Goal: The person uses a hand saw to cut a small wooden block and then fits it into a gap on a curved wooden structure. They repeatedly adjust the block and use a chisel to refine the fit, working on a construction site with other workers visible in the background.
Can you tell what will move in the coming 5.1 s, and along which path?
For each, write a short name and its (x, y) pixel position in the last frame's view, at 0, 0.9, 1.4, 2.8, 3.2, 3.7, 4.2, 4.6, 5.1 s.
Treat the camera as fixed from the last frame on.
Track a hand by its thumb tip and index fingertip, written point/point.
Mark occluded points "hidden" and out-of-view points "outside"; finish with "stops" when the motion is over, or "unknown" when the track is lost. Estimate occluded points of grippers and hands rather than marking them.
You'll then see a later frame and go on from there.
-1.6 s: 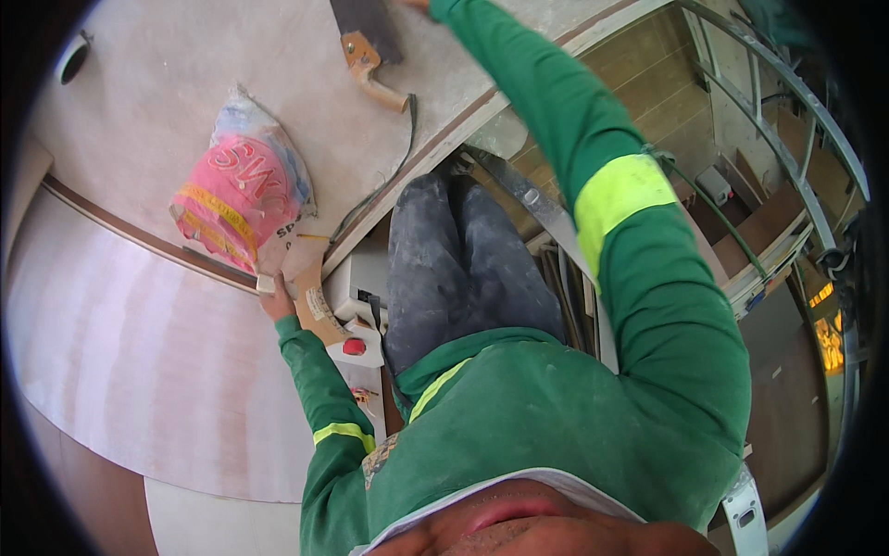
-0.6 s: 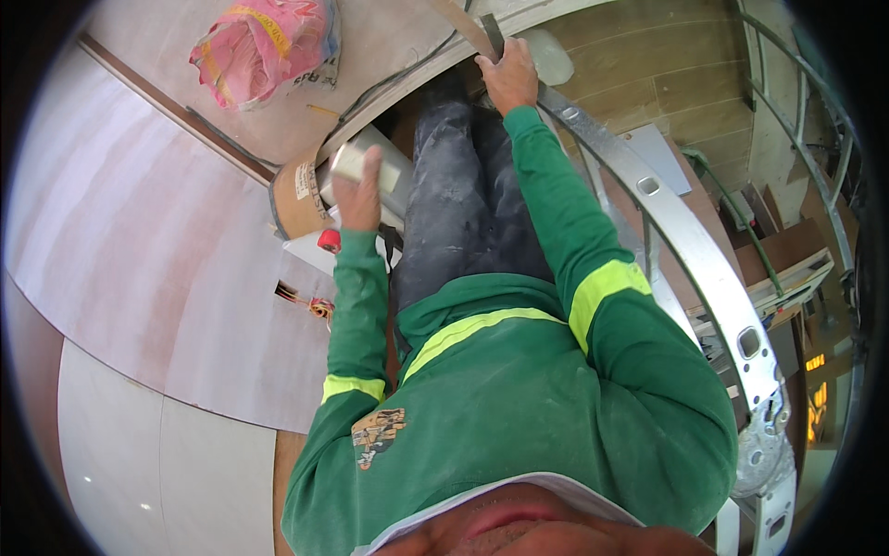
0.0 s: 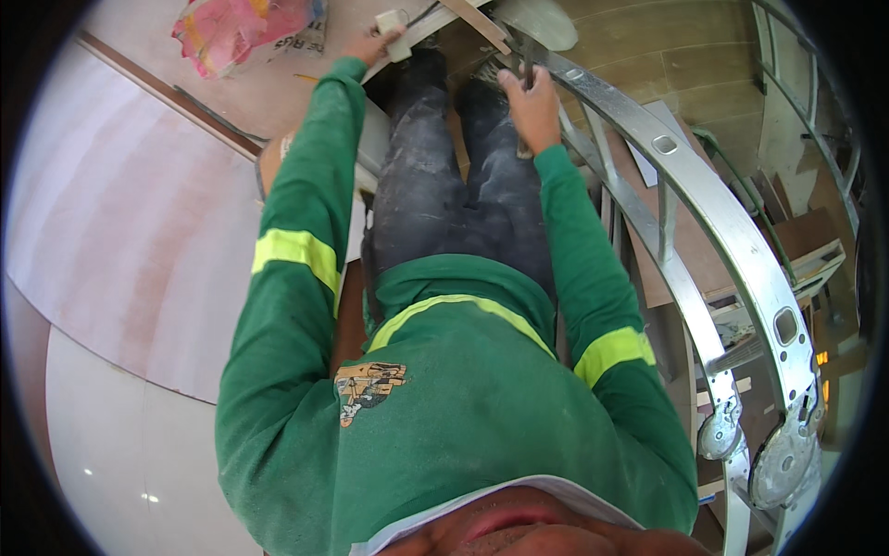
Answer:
small white block: (394, 33) (374, 28) stops
wooden-handled chisel: (526, 76) (521, 58) (501, 64) (504, 52) (494, 43) (489, 40) stops
long thin wooden strip: (475, 21) (489, 32) hidden (485, 33) hidden hidden hidden (491, 29) (491, 28)
left hand: (400, 31)/(387, 30) (459, 15)/(455, 5) (456, 11)/(453, 7) (452, 2)/outside (459, 2)/(453, 4) stops
right hand: (504, 75)/(522, 78) (504, 46)/(516, 50) (486, 62)/(492, 59) (496, 65)/(508, 57) (492, 51)/(507, 37) (488, 48)/(504, 33) (488, 52)/(502, 35) stops

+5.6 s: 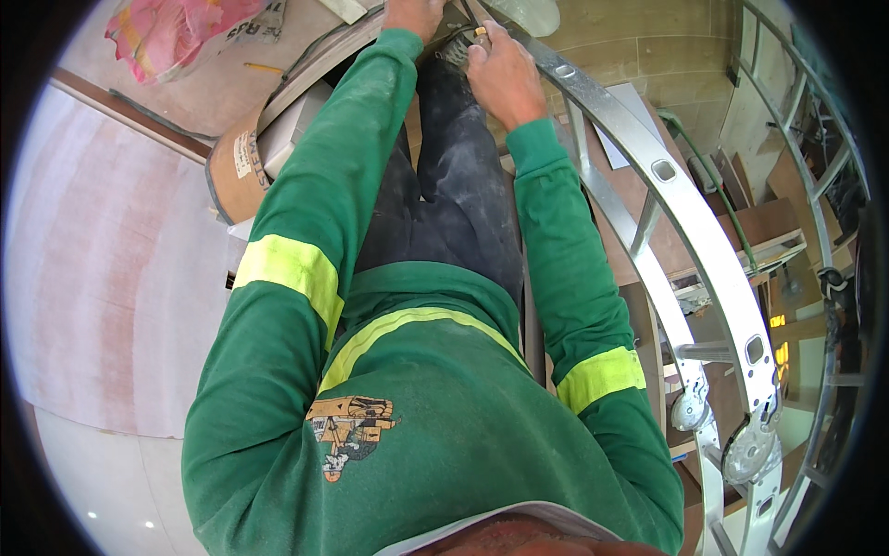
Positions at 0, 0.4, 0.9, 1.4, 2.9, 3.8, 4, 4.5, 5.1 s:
right hand: (476, 45)/(492, 24) (475, 52)/(490, 31) (473, 53)/(490, 31) (467, 49)/(485, 31) (481, 54)/(495, 29) (483, 59)/(495, 33) (482, 61)/(493, 34) (482, 65)/(491, 35) (475, 51)/(488, 25)

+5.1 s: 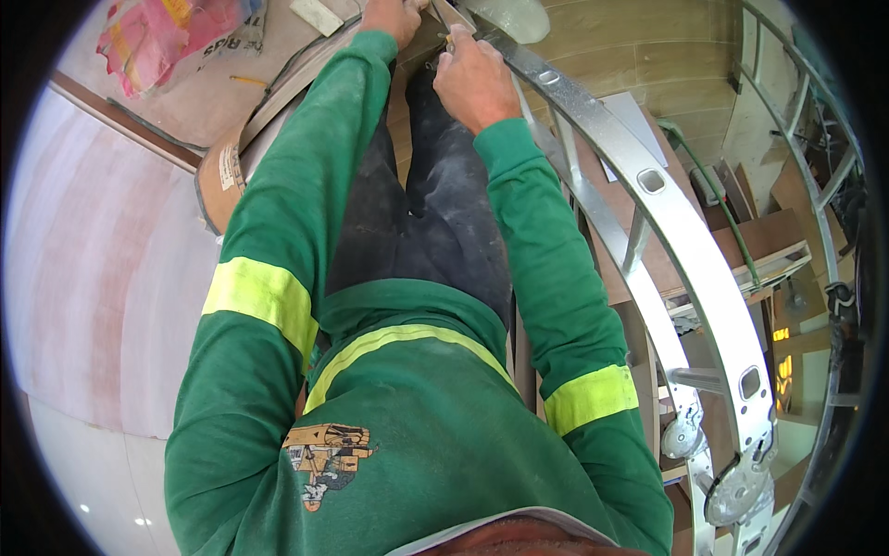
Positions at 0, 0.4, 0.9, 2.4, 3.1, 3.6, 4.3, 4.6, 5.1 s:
wooden-handled chisel: (449, 38) (433, 20) hidden (450, 22) (443, 19) (427, 1) (461, 17) (462, 22) (452, 16)
long thin wooden strip: (450, 14) outside outside outside outside outside outside outside outside
left hand: outside outside outside outside (435, 1)/(420, 5) stops
right hand: (447, 57)/(461, 29) (431, 50)/(445, 42) (428, 19)/(433, 22) (455, 39)/(468, 31) (447, 37)/(458, 41) (418, 24)/(439, 27) (462, 33)/(475, 20) (461, 35)/(475, 21) (454, 25)/(467, 19)

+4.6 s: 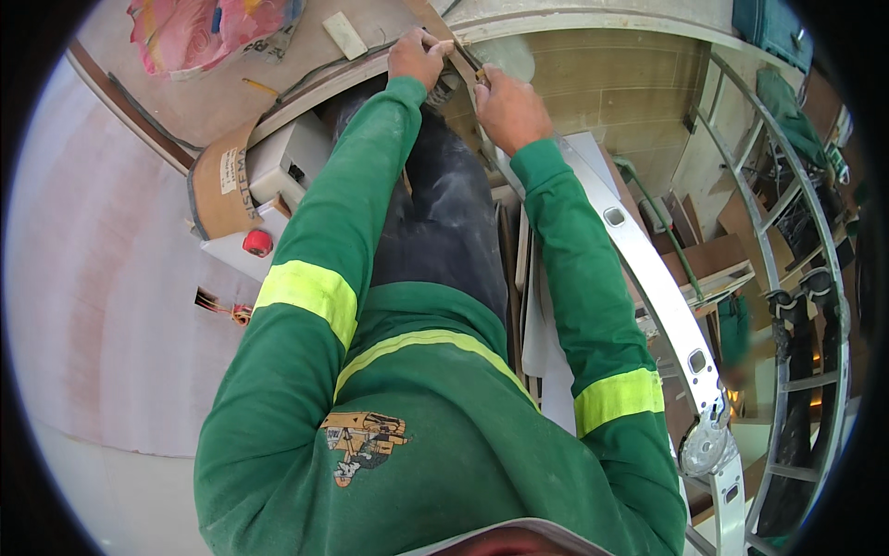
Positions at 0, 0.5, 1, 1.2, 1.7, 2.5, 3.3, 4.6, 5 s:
wooden-handled chisel: (481, 74) (473, 67) (467, 51) (488, 67) (500, 89) (474, 77) (477, 83) (474, 83) (471, 74)
long thin wooden strip: (429, 19) (415, 2) (418, 0) outside outside (419, 6) (434, 23) (434, 23) (448, 40)
left hand: (450, 44)/(433, 46) (450, 44)/(434, 49) (454, 44)/(437, 48) (450, 45)/(433, 48) (433, 34)/(420, 40) (445, 41)/(432, 40) stops
right hand: (479, 86)/(490, 74) (475, 76)/(484, 71) (474, 70)/(483, 69) (488, 80)/(501, 73) (500, 103)/(511, 89) (474, 91)/(485, 80) (476, 100)/(489, 81) (473, 100)/(486, 86) (473, 89)/(483, 88)

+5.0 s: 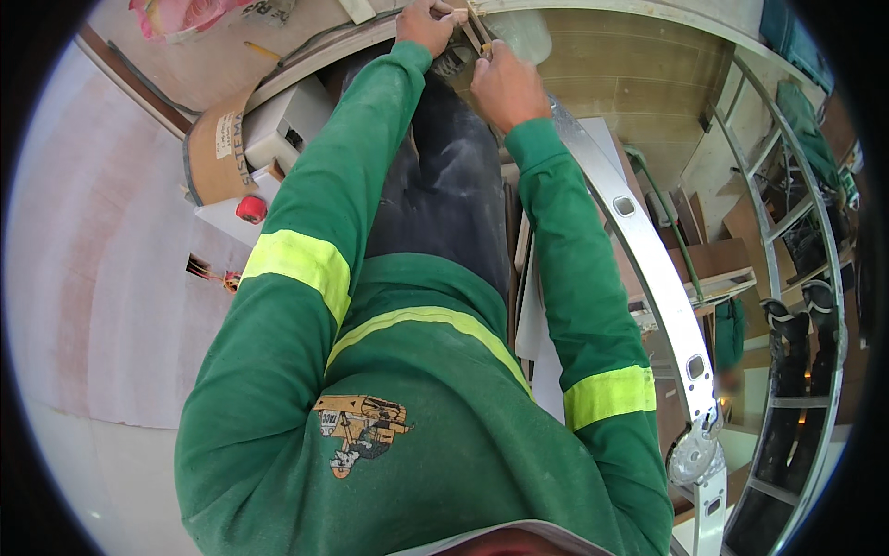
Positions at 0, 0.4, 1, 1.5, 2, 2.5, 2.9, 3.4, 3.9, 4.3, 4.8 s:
wooden-handled chisel: (485, 47) (485, 43) (496, 55) (486, 57) (486, 59) (487, 61) (484, 59) (485, 51) (474, 35) (473, 22) (479, 43)
long thin wooden strip: (463, 11) outside outside (452, 1) (454, 2) (465, 14) (467, 13) outside outside outside outside
right hand: (485, 63)/(496, 62) (484, 54)/(495, 54) (494, 71)/(507, 62) (481, 78)/(498, 59) (481, 79)/(501, 58) (484, 80)/(499, 59) (480, 79)/(498, 58) (481, 67)/(495, 57) (473, 50)/(483, 52) (459, 30)/(470, 33) (473, 63)/(484, 57)

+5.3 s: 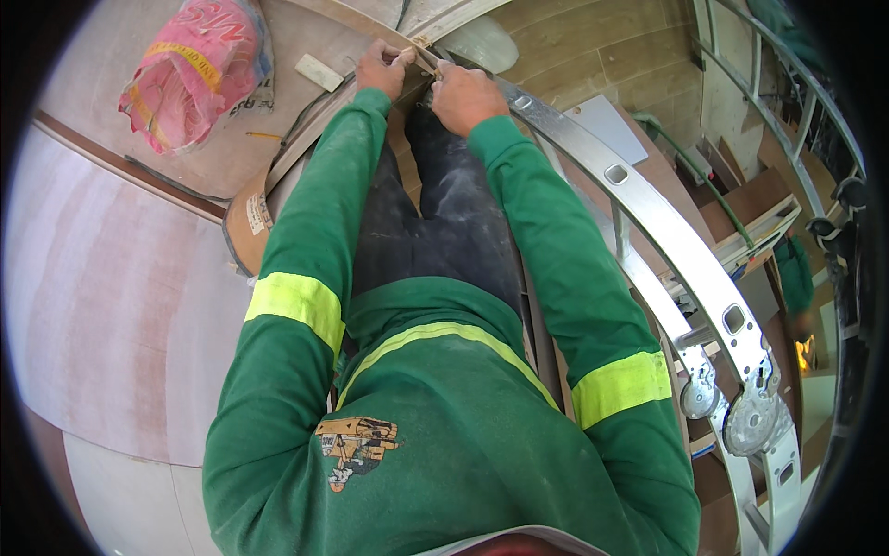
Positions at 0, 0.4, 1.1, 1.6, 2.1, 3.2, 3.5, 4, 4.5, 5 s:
wooden-handled chisel: (436, 72) (413, 53) (442, 59) (469, 85) (449, 70) (437, 60) (431, 59) stops
long thin wooden strip: (364, 25) (378, 28) (377, 27) (379, 32) (400, 39) (405, 37) stops
left hand: (412, 53)/(398, 55) (416, 56)/(403, 58) (364, 66)/(378, 66) (406, 64)/(411, 69) (408, 51)/(402, 57) (421, 57)/(405, 55) stops
right hand: (443, 86)/(449, 79) (412, 70)/(426, 67) (448, 67)/(452, 57) (474, 99)/(484, 80) (452, 78)/(460, 68) (445, 65)/(456, 63) (441, 66)/(452, 63) (444, 61)/(454, 56) (440, 52)/(460, 54) (439, 52)/(459, 53)

